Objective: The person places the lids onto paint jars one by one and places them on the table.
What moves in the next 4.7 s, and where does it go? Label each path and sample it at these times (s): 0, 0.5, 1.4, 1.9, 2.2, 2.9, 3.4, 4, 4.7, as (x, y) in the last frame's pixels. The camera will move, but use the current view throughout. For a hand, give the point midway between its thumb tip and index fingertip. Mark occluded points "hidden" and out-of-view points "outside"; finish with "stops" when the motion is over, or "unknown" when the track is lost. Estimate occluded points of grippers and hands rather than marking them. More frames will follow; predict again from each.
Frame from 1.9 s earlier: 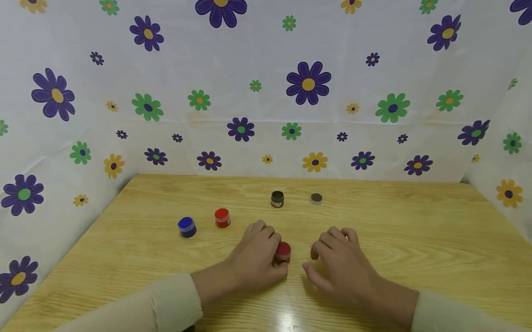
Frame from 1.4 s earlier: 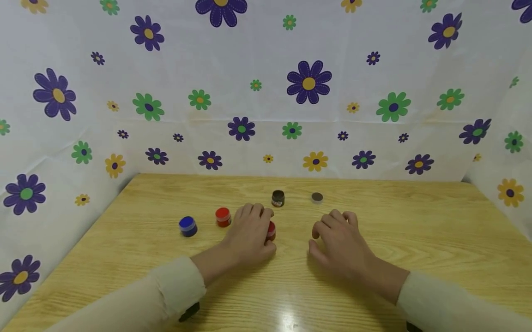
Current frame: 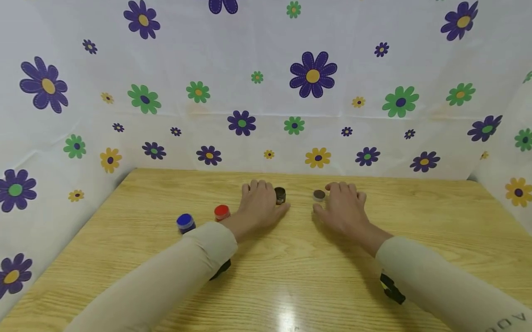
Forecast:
dark brown paint jar: (280, 196) (280, 196) (286, 214) (282, 232) (292, 245) (301, 259) (303, 262) (300, 262) (305, 265)
clear lid with brown center: (319, 196) (317, 200) (322, 232) (329, 251) (323, 265) (322, 260) (320, 261) (312, 259) (308, 262)
left hand: (269, 198) (270, 197) (276, 212) (274, 230) (280, 242) (290, 255) (293, 258) stops
right hand: (310, 195) (305, 198) (309, 229) (313, 246) (309, 257) (307, 254) (307, 254) (298, 252) (296, 255)

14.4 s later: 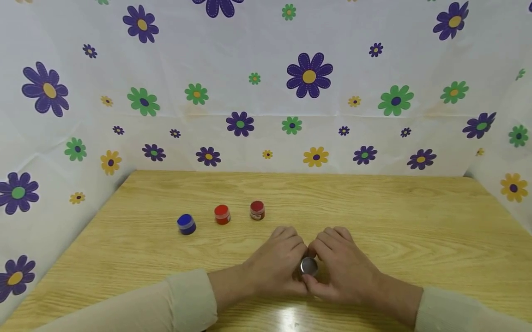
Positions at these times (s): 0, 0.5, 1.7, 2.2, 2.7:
dark brown paint jar: (307, 267) (309, 270) (308, 269) (303, 273) (238, 257)
clear lid with brown center: (308, 266) (311, 268) (310, 267) (306, 271) (238, 254)
left hand: (296, 265) (297, 267) (300, 269) (293, 269) (234, 251)
right hand: (296, 260) (297, 263) (300, 264) (301, 263) (342, 251)

